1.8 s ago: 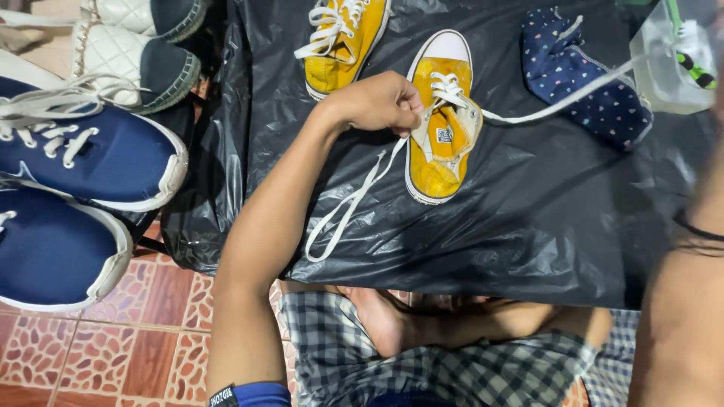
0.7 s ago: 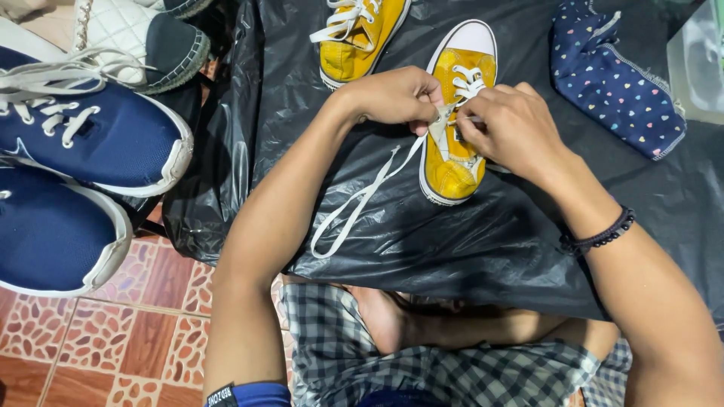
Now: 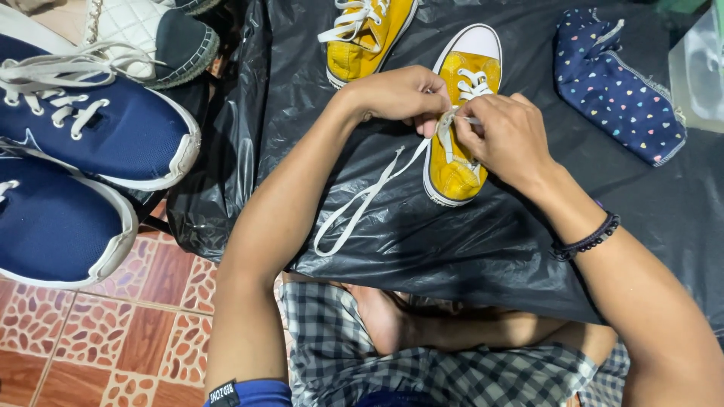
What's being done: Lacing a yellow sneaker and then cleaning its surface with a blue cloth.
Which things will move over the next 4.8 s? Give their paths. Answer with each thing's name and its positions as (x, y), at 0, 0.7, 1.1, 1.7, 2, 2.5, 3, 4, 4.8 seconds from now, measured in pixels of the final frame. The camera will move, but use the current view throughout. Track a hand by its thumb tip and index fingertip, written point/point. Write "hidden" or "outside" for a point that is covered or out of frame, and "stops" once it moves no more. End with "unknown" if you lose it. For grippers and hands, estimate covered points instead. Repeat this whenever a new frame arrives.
yellow canvas sneaker: (462, 113) (458, 123) (469, 122) (477, 126) (477, 126) (477, 126) (475, 122) (467, 121) (467, 119)
white shoelace: (472, 92) (465, 102) (465, 98) (475, 102) (473, 107) (480, 103) (498, 92) (475, 95) (479, 88)
left hand: (439, 109)/(442, 120) (370, 90)/(357, 73) outside (379, 103)/(390, 78) (386, 102)/(393, 97) (472, 130)/(479, 133) (504, 98)/(516, 93) (486, 116)/(481, 126) (499, 121)/(495, 119)
right hand: (461, 116)/(469, 118) (493, 112)/(494, 93) (489, 111)/(515, 74) (434, 180)/(425, 170) (399, 182)/(395, 172) (452, 155)/(447, 144) (505, 127)/(525, 122) (522, 129)/(509, 127) (511, 129)/(510, 128)

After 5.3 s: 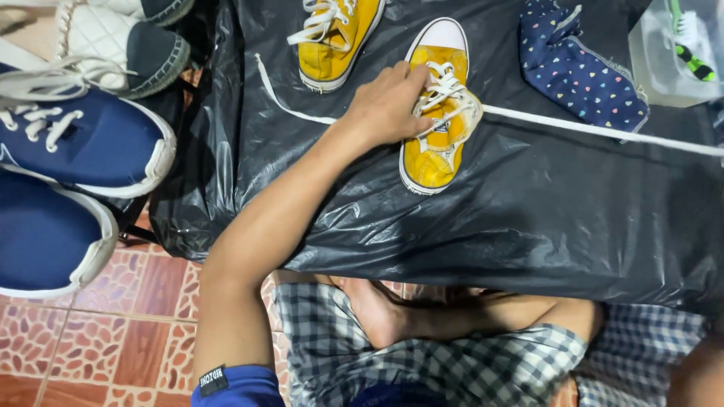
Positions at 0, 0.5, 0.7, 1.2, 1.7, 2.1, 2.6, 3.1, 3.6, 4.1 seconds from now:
white shoelace: (450, 80) (453, 87) (453, 87) (455, 90) (455, 94) (455, 92) (458, 91) (456, 91) (460, 90) (465, 80)
left hand: (425, 121)/(421, 83) (430, 146)/(401, 117) (418, 144)/(411, 111) (422, 128)/(431, 121) (434, 96)/(433, 81) (429, 93)/(421, 86) (447, 115)/(437, 106) (446, 124)/(430, 124) (443, 110)/(442, 106) (320, 23)/outside

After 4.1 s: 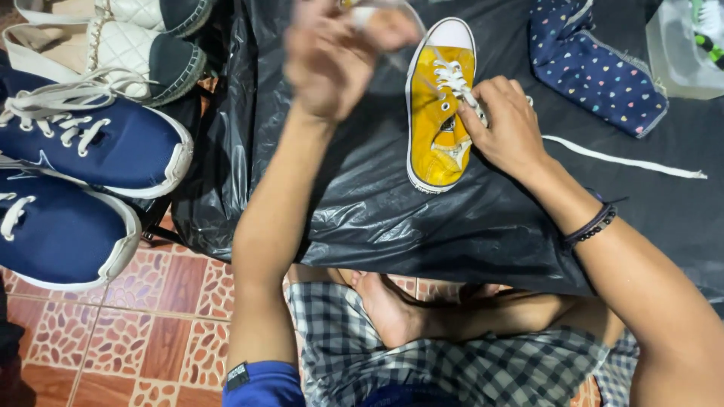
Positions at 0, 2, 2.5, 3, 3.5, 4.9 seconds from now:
left hand: (306, 31)/outside (412, 108)/(404, 118) (413, 102)/(408, 116) (419, 96)/(412, 112) (418, 97)/(413, 111) (417, 115)/(407, 122)
right hand: (464, 109)/(473, 102) outside/(668, 5) (444, 102)/(444, 104) (440, 104)/(444, 106) (440, 101)/(449, 107) (431, 116)/(435, 114)

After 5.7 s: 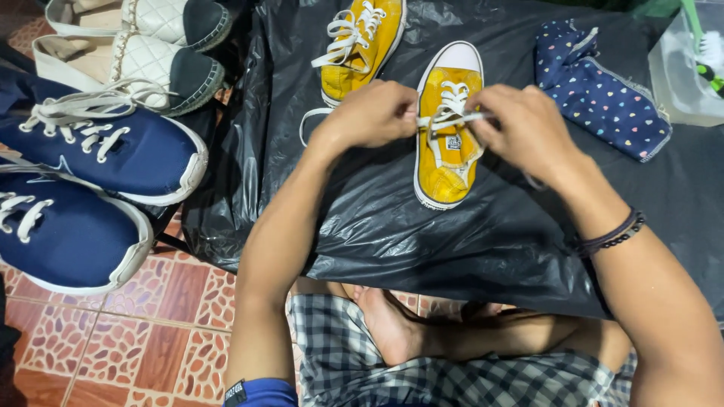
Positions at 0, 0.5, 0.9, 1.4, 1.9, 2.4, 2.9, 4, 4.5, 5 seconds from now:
left hand: (411, 126)/(399, 126) (229, 85)/(222, 89) (115, 94)/(132, 117) (396, 124)/(416, 100) (428, 142)/(415, 134) (410, 151)/(397, 144) (428, 123)/(423, 118) (442, 119)/(439, 106) (453, 145)/(442, 123) (448, 146)/(431, 139)
right hand: (477, 122)/(472, 110) (519, 73)/(526, 58) (467, 131)/(482, 107) (483, 131)/(474, 90) (485, 129)/(475, 89) (490, 129)/(481, 96) (483, 132)/(486, 109) (487, 121)/(486, 117) (487, 122)/(481, 122) (488, 112)/(481, 117)

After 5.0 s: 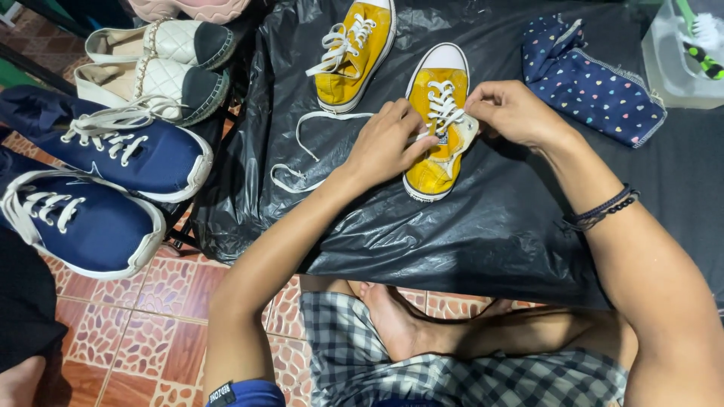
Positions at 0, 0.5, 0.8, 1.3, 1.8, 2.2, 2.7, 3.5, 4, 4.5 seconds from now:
left hand: (431, 142)/(416, 137) (407, 138)/(399, 138) (401, 138)/(392, 141) (433, 142)/(417, 134) (426, 130)/(416, 127) (428, 133)/(414, 131) (409, 143)/(399, 144) (436, 123)/(418, 115) (432, 136)/(417, 130) (437, 137)/(419, 131)
right hand: (470, 109)/(465, 115) (466, 129)/(466, 112) (465, 131)/(467, 117) (462, 121)/(455, 124) (468, 112)/(468, 111) (462, 117)/(456, 118) (461, 136)/(485, 140) (469, 102)/(463, 102) (459, 117)/(455, 107) (462, 101)/(460, 98)

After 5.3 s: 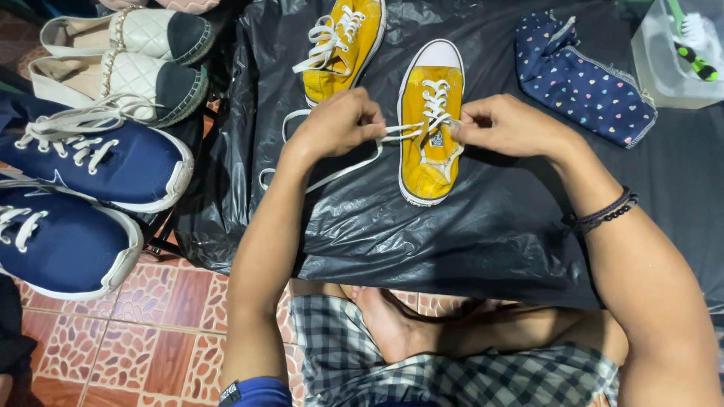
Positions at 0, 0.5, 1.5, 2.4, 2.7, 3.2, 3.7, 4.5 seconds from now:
left hand: (386, 133)/(375, 131) (416, 120)/(411, 118) (417, 115)/(426, 107) (424, 124)/(422, 117) (419, 125)/(421, 116) (417, 126)/(422, 118) (417, 128)/(422, 117) (426, 157)/(414, 119)
right hand: (461, 135)/(479, 140) (445, 113)/(441, 100) (455, 112)/(450, 109) (440, 121)/(439, 117) (444, 120)/(438, 115) (441, 124)/(442, 120) (455, 111)/(452, 105) (449, 117)/(446, 112)

